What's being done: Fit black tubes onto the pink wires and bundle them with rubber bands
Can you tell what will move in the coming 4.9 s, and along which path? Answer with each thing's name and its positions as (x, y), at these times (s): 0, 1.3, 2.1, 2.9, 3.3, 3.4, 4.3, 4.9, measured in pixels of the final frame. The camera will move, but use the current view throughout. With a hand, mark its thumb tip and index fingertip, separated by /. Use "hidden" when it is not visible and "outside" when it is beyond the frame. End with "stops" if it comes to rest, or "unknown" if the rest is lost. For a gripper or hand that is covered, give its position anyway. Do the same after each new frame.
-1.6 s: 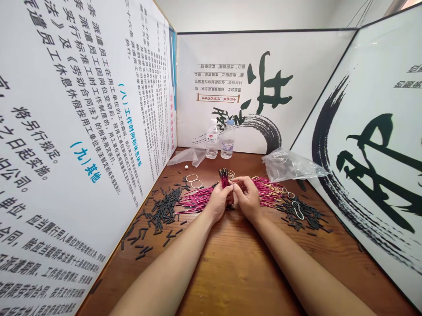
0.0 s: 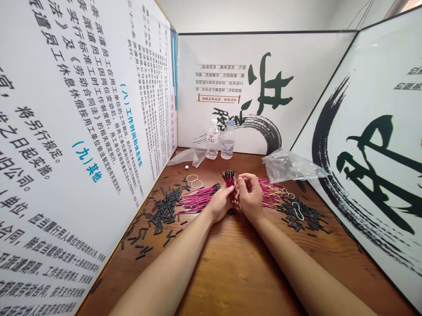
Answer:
bundle of pink wires with black tube tips: (229, 183) (216, 175) (221, 175) (219, 174) stops
left hand: (236, 185)/(237, 188) (222, 171)/(223, 176) (228, 176)/(229, 184) (225, 176)/(225, 183) (223, 177)/(223, 179) (223, 178)/(224, 178) (224, 180)/(224, 182) (225, 181)/(223, 182)
right hand: (240, 179)/(239, 179) (225, 191)/(220, 193) (226, 189)/(222, 191) (226, 190)/(226, 194) (230, 194)/(229, 198) (233, 206)/(234, 210) (236, 218)/(236, 221) (236, 220)/(235, 221)

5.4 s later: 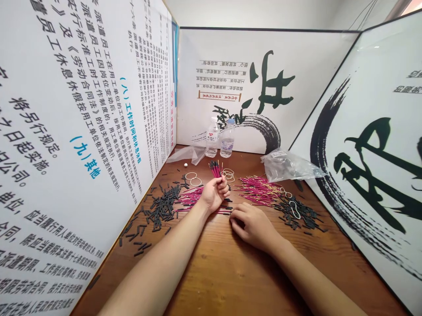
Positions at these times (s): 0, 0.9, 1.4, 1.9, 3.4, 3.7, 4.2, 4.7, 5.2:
right hand: (233, 221)/(232, 223) (278, 212)/(275, 213) unknown

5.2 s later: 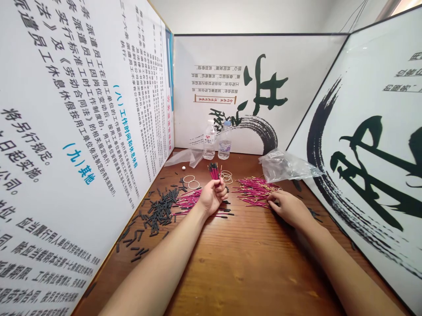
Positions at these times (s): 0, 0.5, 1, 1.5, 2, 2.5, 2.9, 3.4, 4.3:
bundle of pink wires with black tube tips: (214, 176) (218, 176) (225, 184) (222, 184) (221, 183) (222, 182) (222, 183) (222, 182) (217, 181)
left hand: (221, 181)/(221, 184) (224, 181)/(224, 182) (233, 188)/(228, 191) (231, 187)/(227, 189) (230, 186)/(227, 187) (231, 187)/(226, 189) (231, 188)/(227, 189) (230, 188)/(226, 189) (225, 185)/(222, 187)
right hand: (271, 200)/(269, 203) (264, 195)/(262, 193) (239, 172)/(239, 171) (235, 174)/(235, 173) (234, 174)/(234, 173) (237, 173)/(237, 172) (237, 173)/(236, 173) (233, 174)/(232, 174) (224, 177)/(227, 174)

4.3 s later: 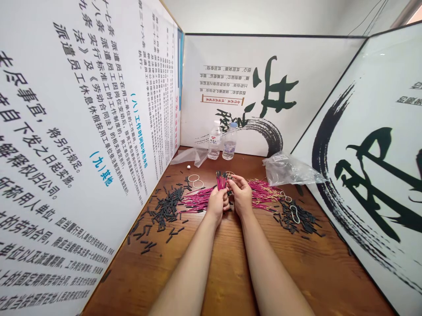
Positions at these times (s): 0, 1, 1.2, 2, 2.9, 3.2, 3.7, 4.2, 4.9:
left hand: (229, 188)/(226, 189) (232, 191)/(231, 190) (231, 191)/(229, 190) (233, 187)/(230, 191) (234, 187)/(232, 184) (235, 189)/(233, 183) (232, 185)/(230, 186) (232, 188)/(227, 188) (228, 183)/(225, 189)
right hand: (229, 180)/(231, 177) (241, 177)/(241, 177) (251, 176)/(249, 176) (233, 177)/(233, 180) (228, 178)/(227, 177) (224, 180)/(223, 173) (230, 177)/(230, 176) unknown

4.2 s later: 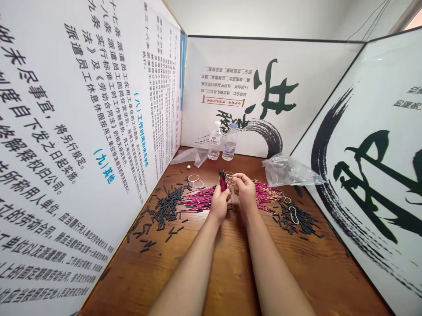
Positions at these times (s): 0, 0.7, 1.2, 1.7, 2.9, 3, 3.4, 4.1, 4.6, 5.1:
bundle of pink wires with black tube tips: (223, 184) (220, 183) (218, 183) (215, 182) (214, 182) (215, 182) (215, 182) (216, 182) (217, 182) (220, 183)
left hand: (232, 187)/(227, 188) (228, 183)/(225, 189) (226, 181)/(224, 186) (222, 181)/(220, 189) (222, 180)/(220, 189) (221, 180)/(219, 189) (222, 181)/(219, 189) (223, 182)/(220, 189) (224, 184)/(222, 187) (228, 190)/(226, 188)

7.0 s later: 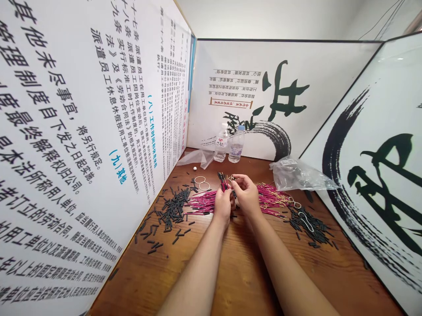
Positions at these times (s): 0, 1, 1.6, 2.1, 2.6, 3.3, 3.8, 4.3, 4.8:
left hand: (234, 187)/(229, 188) (234, 186)/(232, 184) (237, 190)/(235, 188) (236, 197)/(235, 193) stops
right hand: (232, 181)/(233, 177) (231, 183)/(232, 177) (234, 182)/(233, 183) (251, 176)/(248, 178) (239, 181)/(239, 185) (290, 213)/(286, 212) (287, 212)/(285, 212) (291, 213)/(289, 211) (289, 212)/(287, 210)

